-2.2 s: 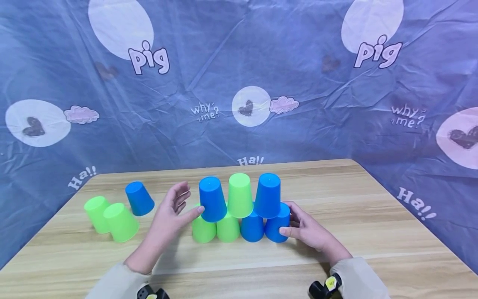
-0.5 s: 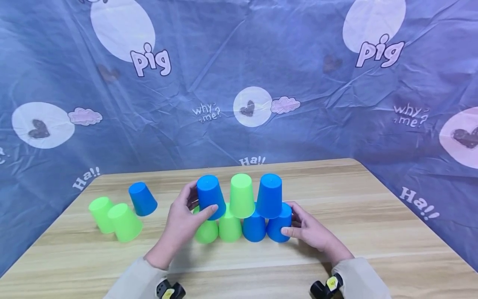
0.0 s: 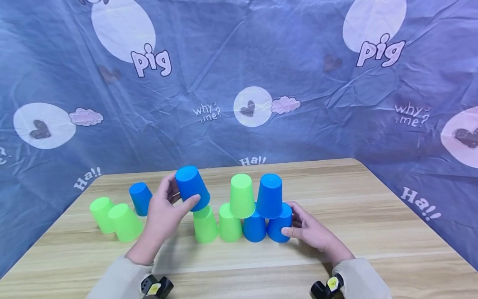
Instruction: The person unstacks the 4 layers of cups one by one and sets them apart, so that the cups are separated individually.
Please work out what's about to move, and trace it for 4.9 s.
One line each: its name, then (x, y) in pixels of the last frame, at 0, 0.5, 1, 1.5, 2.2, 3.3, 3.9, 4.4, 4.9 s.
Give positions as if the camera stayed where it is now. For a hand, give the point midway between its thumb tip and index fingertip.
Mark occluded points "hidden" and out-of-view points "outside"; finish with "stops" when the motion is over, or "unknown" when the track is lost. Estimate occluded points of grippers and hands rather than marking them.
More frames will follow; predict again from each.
blue plastic cup: (193, 189) (165, 187) (157, 196) (157, 207) (157, 213) stops
left hand: (193, 186) (164, 186) (154, 194) (154, 205) (154, 211) (151, 202) (169, 187) (213, 191) (235, 190)

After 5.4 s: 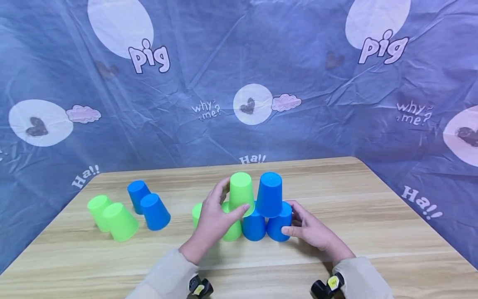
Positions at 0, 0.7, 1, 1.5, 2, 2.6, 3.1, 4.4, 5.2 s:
green plastic cup: (242, 194) (242, 195) (242, 194) (223, 192) (182, 194) (108, 206) (72, 230) (97, 238) (98, 238)
left hand: (245, 192) (246, 193) (246, 193) (227, 191) (186, 194) (111, 203) (73, 229) (96, 238) (99, 237)

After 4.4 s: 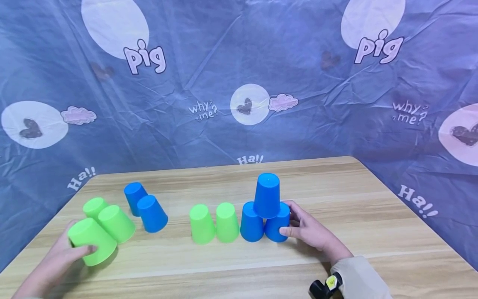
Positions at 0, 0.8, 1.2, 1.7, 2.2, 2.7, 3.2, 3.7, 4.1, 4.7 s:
left hand: (92, 240) (95, 240) (93, 238) (91, 239) (89, 241) (90, 239) (52, 219) (93, 197) (166, 187) (243, 190)

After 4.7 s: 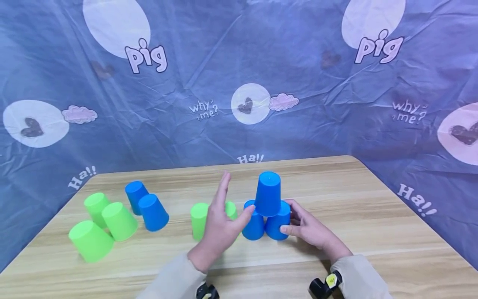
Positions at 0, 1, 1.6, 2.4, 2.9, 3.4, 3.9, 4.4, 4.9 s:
blue plastic cup: (268, 194) (269, 192) (271, 193) (263, 193) (222, 186) (144, 163) (55, 168) (29, 212) (54, 229)
left hand: (244, 188) (275, 188) (275, 186) (268, 189) (224, 181) (139, 158) (41, 164) (14, 209) (42, 229)

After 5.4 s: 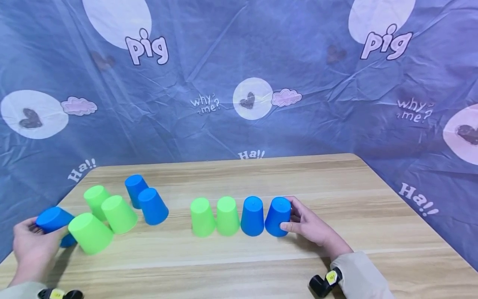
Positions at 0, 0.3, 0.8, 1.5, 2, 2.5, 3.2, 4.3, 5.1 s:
green plastic cup: (203, 217) (203, 217) (203, 217) (203, 217) (203, 217) (203, 217) (203, 217) (205, 217) (191, 216)
left hand: (47, 226) (49, 228) (49, 229) (29, 212) (91, 195) (164, 202) (199, 213) (207, 215) (192, 213)

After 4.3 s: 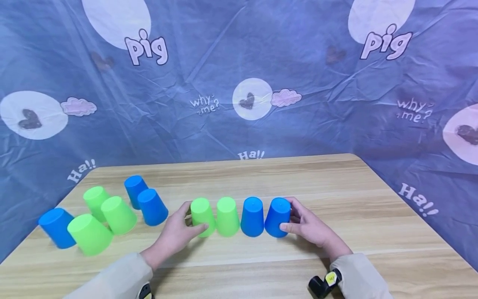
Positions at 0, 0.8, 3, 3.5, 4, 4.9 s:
green plastic cup: (203, 218) (189, 216) hidden hidden (47, 261) (45, 262)
left hand: (206, 215) (191, 214) unknown

